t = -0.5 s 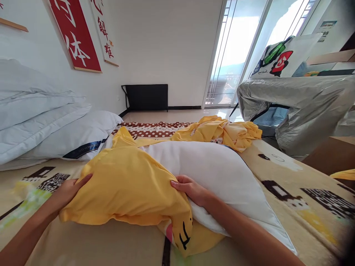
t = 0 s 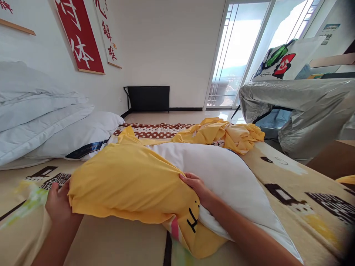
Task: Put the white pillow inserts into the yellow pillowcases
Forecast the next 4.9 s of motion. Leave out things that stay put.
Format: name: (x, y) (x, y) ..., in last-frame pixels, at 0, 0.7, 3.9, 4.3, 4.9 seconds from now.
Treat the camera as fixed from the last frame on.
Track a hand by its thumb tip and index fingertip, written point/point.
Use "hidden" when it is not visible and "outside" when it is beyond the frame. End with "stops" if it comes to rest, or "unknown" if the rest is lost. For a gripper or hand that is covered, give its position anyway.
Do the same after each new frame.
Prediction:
yellow pillowcase with carrot print: (133, 185) (131, 188) (157, 185) (153, 179) (152, 147)
white pillow insert with navy stripe: (216, 177) (210, 179) (286, 223) (259, 205) (229, 165)
right hand: (179, 176)/(176, 181) (174, 179)/(170, 181) (184, 137)/(186, 138) unknown

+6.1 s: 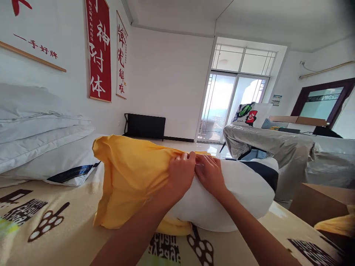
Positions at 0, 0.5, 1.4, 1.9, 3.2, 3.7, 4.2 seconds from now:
yellow pillowcase with carrot print: (140, 176) (146, 177) (147, 182) (148, 195) (153, 183) (153, 182) (153, 169)
white pillow insert with navy stripe: (208, 198) (222, 187) (203, 193) (205, 206) (191, 237) (187, 241) (154, 219)
left hand: (189, 162)/(190, 161) (200, 182)/(201, 180) (142, 151)/(135, 158) (131, 188)/(119, 190) (127, 193)/(126, 205) (146, 209)/(152, 208) (130, 176)/(130, 175)
right hand: (196, 166)/(193, 159) (200, 164)/(195, 156) (197, 163)/(195, 153) (204, 174)/(200, 170) (203, 180)/(207, 176) (202, 190)/(205, 195) (191, 192)/(190, 193)

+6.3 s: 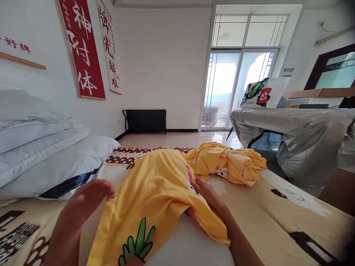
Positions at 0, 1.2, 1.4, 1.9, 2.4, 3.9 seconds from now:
right hand: (193, 180)/(195, 184) (187, 186)/(184, 188) (190, 180)/(188, 183) (183, 192)/(187, 196) (191, 182)/(191, 187) (186, 187)/(194, 198)

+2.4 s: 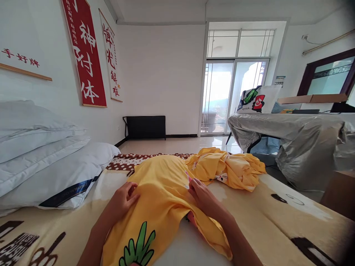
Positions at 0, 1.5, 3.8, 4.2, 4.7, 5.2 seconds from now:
yellow pillowcase with carrot print: (161, 196) (161, 199) (158, 194) (161, 183) (159, 191) (160, 171)
left hand: (139, 192)/(138, 190) (150, 196)/(144, 207) unknown
right hand: (190, 188)/(190, 192) (186, 193)/(194, 204) (207, 195)/(200, 197) (211, 180)/(208, 183) (209, 214)/(209, 211) (211, 156)/(206, 154)

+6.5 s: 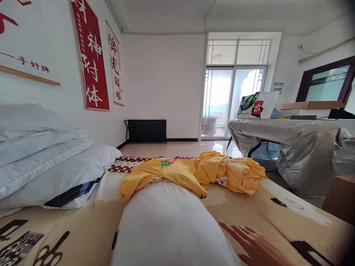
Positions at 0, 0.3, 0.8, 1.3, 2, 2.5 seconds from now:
white pillow insert with navy stripe: (165, 218) (165, 218) (168, 169) (160, 199) (169, 208) (163, 202)
right hand: (237, 249)/(218, 223) outside/(230, 252) (226, 169)/(225, 174) (228, 177)/(220, 175) (200, 198)/(202, 209) (178, 218)/(178, 230)

